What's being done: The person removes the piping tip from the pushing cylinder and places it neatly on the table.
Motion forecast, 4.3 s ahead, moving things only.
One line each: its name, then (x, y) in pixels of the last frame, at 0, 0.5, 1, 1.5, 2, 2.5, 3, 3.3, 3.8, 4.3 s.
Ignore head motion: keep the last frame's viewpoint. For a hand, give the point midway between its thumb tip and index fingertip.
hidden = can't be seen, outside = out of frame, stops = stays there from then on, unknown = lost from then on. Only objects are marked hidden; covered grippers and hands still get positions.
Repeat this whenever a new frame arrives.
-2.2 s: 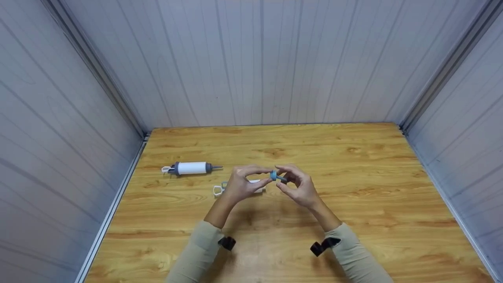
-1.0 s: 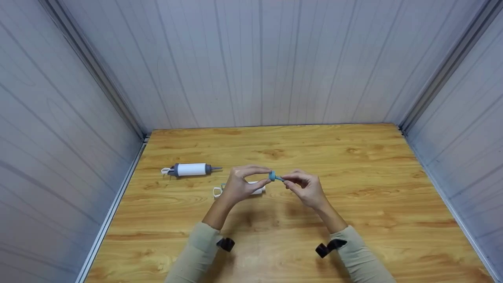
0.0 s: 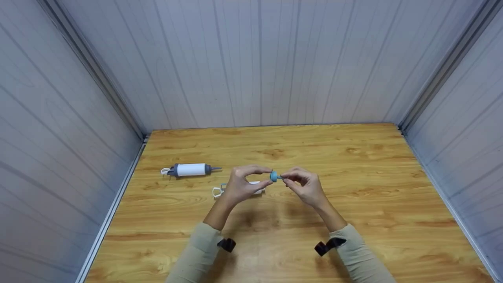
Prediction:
teal screw ring: (273, 177) (275, 179) (275, 179) (275, 177) (278, 176) (280, 178) (280, 179) (282, 178) (286, 178) (293, 179)
right hand: (280, 178) (279, 179) (278, 179) (280, 177) (278, 176) (277, 178) (278, 178) (279, 178) (284, 178) (291, 179)

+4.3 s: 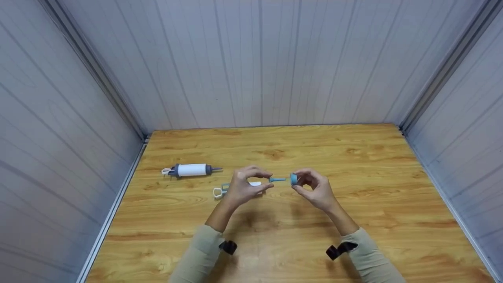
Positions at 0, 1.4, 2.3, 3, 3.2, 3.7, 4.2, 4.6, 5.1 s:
teal screw ring: (294, 179) (323, 173) (327, 170) (327, 175) (327, 177) (328, 182) stops
teal piping tip: (276, 180) (294, 175) (300, 171) (304, 177) (303, 178) (303, 183) stops
left hand: (270, 179) (288, 174) (293, 169) (297, 175) (297, 176) (298, 182) stops
right hand: (291, 179) (320, 174) (324, 170) (324, 175) (324, 177) (327, 180) stops

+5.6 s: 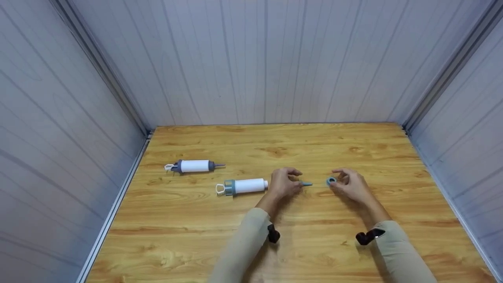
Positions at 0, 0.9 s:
left hand: (300, 177) (281, 165)

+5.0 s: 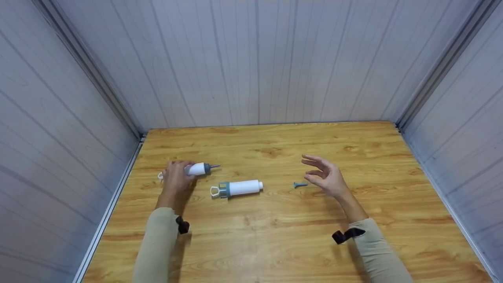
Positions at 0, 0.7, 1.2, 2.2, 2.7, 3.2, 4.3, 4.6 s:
white and gray piping syringe: (193, 170) (201, 165) (209, 164) (233, 169) (242, 171) (250, 172) (266, 178) (265, 178)
left hand: (192, 168) (201, 163) (210, 162) (234, 168) (244, 169) (253, 171) (266, 174) (266, 176)
right hand: (303, 165) (304, 163) (302, 164) (293, 171) (289, 171) (284, 171) (280, 176) (280, 176)

